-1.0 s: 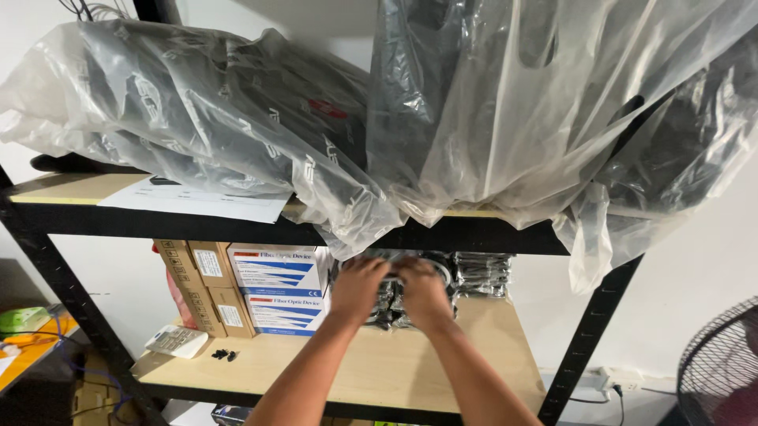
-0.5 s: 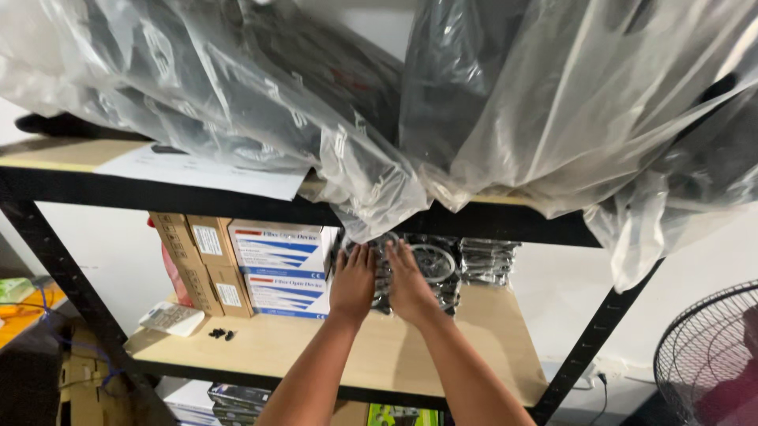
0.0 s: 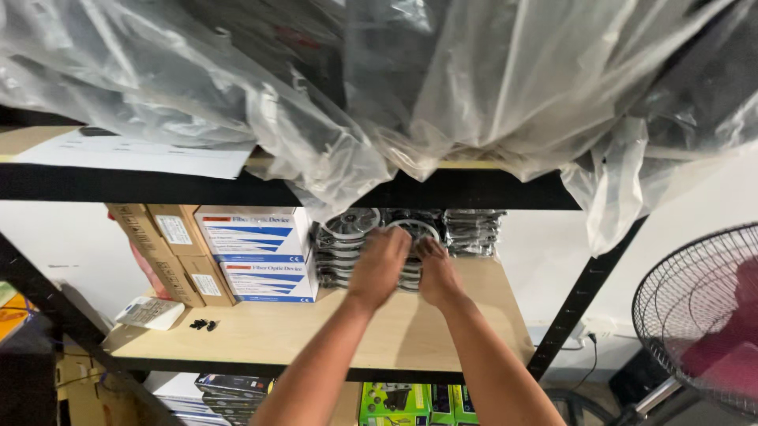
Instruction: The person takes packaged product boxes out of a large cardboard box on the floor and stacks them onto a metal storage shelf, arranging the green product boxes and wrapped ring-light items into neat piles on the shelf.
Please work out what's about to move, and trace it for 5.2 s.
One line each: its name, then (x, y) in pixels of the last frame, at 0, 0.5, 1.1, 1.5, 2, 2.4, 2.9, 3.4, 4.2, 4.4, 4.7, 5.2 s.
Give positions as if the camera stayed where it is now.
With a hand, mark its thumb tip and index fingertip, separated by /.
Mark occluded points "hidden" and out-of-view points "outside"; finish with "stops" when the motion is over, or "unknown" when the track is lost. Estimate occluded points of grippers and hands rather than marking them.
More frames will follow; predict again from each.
plastic-wrapped ring light: (411, 235) (410, 236) (386, 224) (348, 223) (346, 222) (346, 222) (346, 222) hidden hidden hidden hidden hidden
plastic-wrapped ring light: hidden hidden (412, 252) (412, 252) (412, 252) (413, 249) (419, 250) (390, 219) (355, 227) (349, 224) (346, 219) (346, 219)
left hand: (390, 258)/(398, 235) (403, 263)/(417, 247) (355, 242)/(373, 218) (356, 240)/(366, 209) (372, 245)/(380, 213) (405, 282)/(411, 258) (416, 273)/(428, 253) (362, 227)/(380, 194) (345, 228)/(352, 210) (368, 234)/(369, 206) (404, 288)/(418, 258) (406, 283)/(418, 268)
right hand: (428, 268)/(415, 244) (434, 267)/(423, 248) (418, 234)/(410, 220) (376, 250)/(379, 213) (397, 272)/(397, 224) (428, 287)/(423, 260) (450, 267)/(444, 265) (415, 226)/(410, 207) (372, 235)/(370, 214) (389, 248)/(399, 213) (428, 294)/(418, 277) (431, 295)/(440, 265)

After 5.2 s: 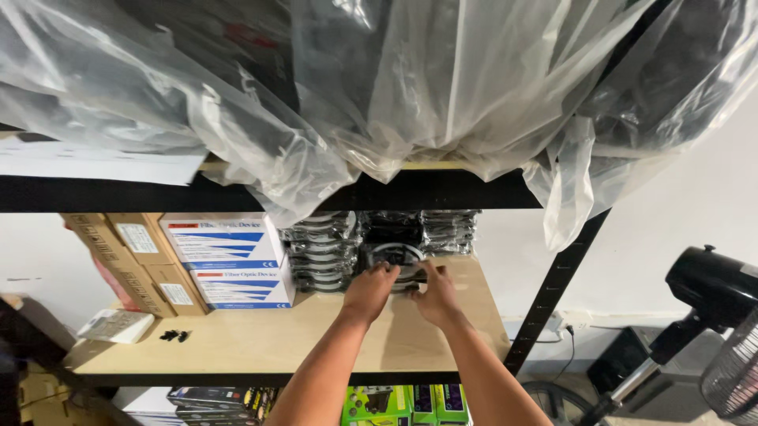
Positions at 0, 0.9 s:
plastic-wrapped ring light: (394, 259) (315, 223)
left hand: (385, 282)/(397, 267) (328, 227)/(328, 203)
right hand: (410, 293)/(418, 263) (344, 229)/(345, 202)

